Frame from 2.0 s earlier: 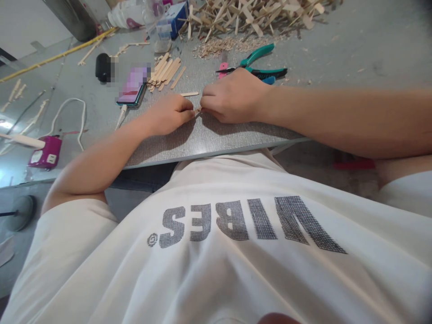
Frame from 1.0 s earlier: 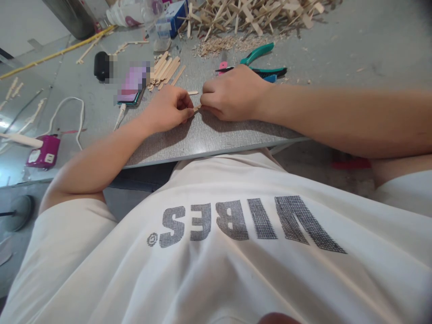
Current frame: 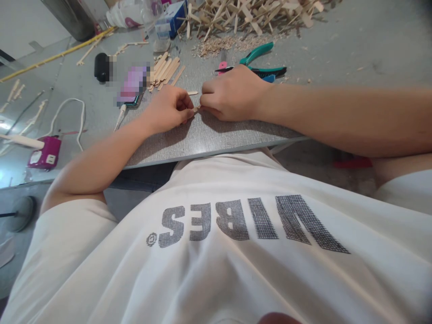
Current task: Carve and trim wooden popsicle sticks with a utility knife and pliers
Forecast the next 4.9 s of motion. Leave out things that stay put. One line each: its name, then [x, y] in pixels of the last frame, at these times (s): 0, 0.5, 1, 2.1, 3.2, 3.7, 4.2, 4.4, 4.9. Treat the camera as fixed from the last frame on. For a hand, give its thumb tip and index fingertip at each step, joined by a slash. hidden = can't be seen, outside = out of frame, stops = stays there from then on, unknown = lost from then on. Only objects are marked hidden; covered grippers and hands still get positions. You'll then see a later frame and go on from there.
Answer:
blue utility knife: [268, 79] [268, 75] [265, 73] [264, 73] [265, 73] [265, 73] [265, 71] stops
left hand: [189, 115]/[191, 116] [193, 116]/[192, 116] [197, 116]/[192, 115] [199, 116]/[192, 115] [197, 116]/[194, 117] [205, 115]/[193, 118] [190, 116]/[192, 117] [191, 115]/[192, 116] [194, 112]/[190, 112]

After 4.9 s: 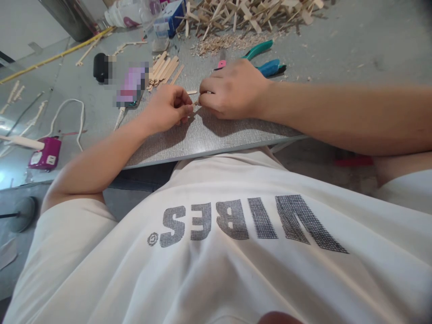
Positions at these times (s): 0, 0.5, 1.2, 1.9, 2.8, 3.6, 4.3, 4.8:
wooden popsicle stick: [196, 103] [194, 96] [196, 97] [197, 102] [197, 93] [197, 88] [194, 91] [193, 95]
blue utility knife: [267, 68] [271, 69] [272, 67] [272, 65] hidden [217, 87] [212, 91] [212, 93]
left hand: [193, 111]/[189, 112] [193, 104]/[188, 105] [192, 104]/[190, 104] [191, 110]/[191, 109] [195, 102]/[191, 103] [188, 99]/[186, 100] [189, 101]/[187, 102] [190, 102]/[188, 103]
right hand: [203, 98]/[209, 108] [200, 92]/[207, 98] unknown

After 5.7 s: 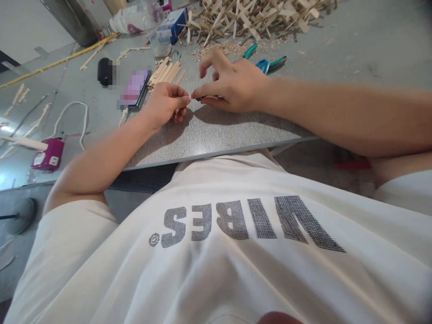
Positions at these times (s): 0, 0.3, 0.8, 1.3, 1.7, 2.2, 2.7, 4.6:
wooden popsicle stick: [190, 97] [194, 94] [195, 92] [196, 95] [197, 103] [198, 104] [198, 104] [199, 108]
blue utility knife: [262, 67] [266, 64] [217, 90] [216, 94] [214, 100] [216, 100] [216, 100] hidden
teal-handled pliers: [249, 53] [249, 53] [249, 53] [249, 53] [249, 53] [249, 53] [249, 53] [223, 73]
left hand: [190, 101]/[186, 102] [193, 100]/[187, 103] [191, 97]/[187, 99] [194, 102]/[188, 103] [190, 110]/[189, 113] [189, 111]/[189, 113] [188, 111]/[189, 112] [190, 112]/[191, 115]
right hand: [200, 101]/[193, 97] [199, 90]/[192, 86] [201, 97]/[195, 90] [203, 102]/[202, 98] [199, 109]/[208, 107] [201, 108]/[215, 108] [198, 97]/[212, 102] [218, 73]/[239, 83]

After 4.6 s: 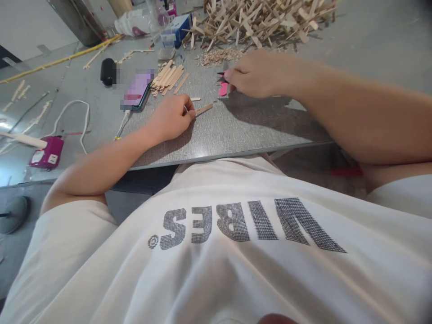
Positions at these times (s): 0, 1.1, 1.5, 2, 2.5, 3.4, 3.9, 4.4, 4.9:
blue utility knife: hidden [207, 107] [201, 111] [200, 111] [201, 111] [200, 112] [199, 112] [267, 88] [265, 92]
teal-handled pliers: [226, 76] [244, 72] stops
right hand: [221, 77]/[241, 88] [206, 107]/[217, 112] [201, 110]/[215, 115] [202, 109]/[214, 111] [203, 109]/[215, 109] [204, 109]/[216, 111] [202, 110]/[214, 112] stops

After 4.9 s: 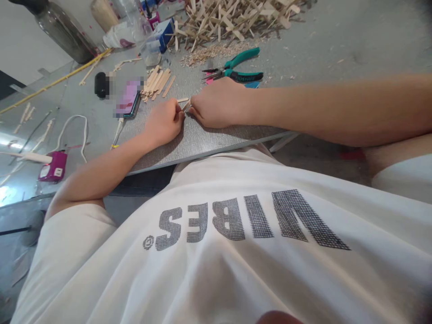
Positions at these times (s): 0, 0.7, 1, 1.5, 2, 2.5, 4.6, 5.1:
wooden popsicle stick: [186, 105] [186, 106] [185, 106] [187, 108] [187, 108] [187, 109] [175, 83] [178, 76]
blue utility knife: [252, 86] [251, 86] [252, 86] [190, 110] [190, 111] [189, 112] [192, 83] [220, 109]
left hand: [179, 114]/[180, 117] [179, 114]/[179, 114] [179, 114]/[180, 114] [179, 112]/[176, 117] [180, 114]/[178, 119] [180, 114]/[179, 119] [179, 96]/[169, 109] [181, 90]/[182, 112]
right hand: [190, 113]/[204, 113] [189, 112]/[202, 112] [190, 111]/[202, 112] [190, 109]/[204, 108] [191, 109]/[202, 106] [190, 109]/[203, 106] [191, 89]/[200, 94] [189, 90]/[190, 99]

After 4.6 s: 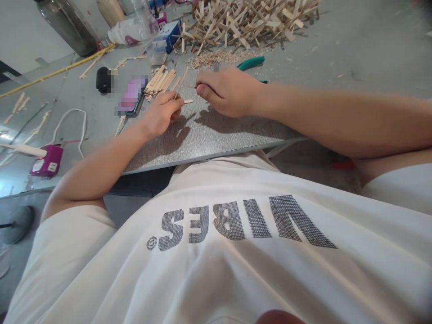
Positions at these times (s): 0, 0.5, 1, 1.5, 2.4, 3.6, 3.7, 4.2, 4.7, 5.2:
wooden popsicle stick: [181, 84] [186, 78] [188, 84] [189, 92] [189, 91] [193, 88] [192, 87] [189, 84] stops
blue utility knife: [198, 86] [225, 113] [226, 119] [226, 129] [233, 122] [230, 126] [229, 125] [223, 128] [221, 127] [224, 126]
left hand: [184, 97]/[172, 109] [188, 91]/[187, 113] [190, 97]/[188, 116] [192, 111]/[190, 125] [193, 110]/[192, 124] [191, 107]/[187, 115] [191, 107]/[186, 114] [190, 101]/[189, 112] [190, 101]/[186, 113] [194, 101]/[187, 112]
right hand: [196, 91]/[205, 97] [195, 92]/[196, 101] [199, 102]/[196, 109] [200, 111]/[196, 120] [199, 110]/[197, 117] [199, 109]/[199, 113] [200, 108]/[198, 113] [197, 106]/[198, 111] stops

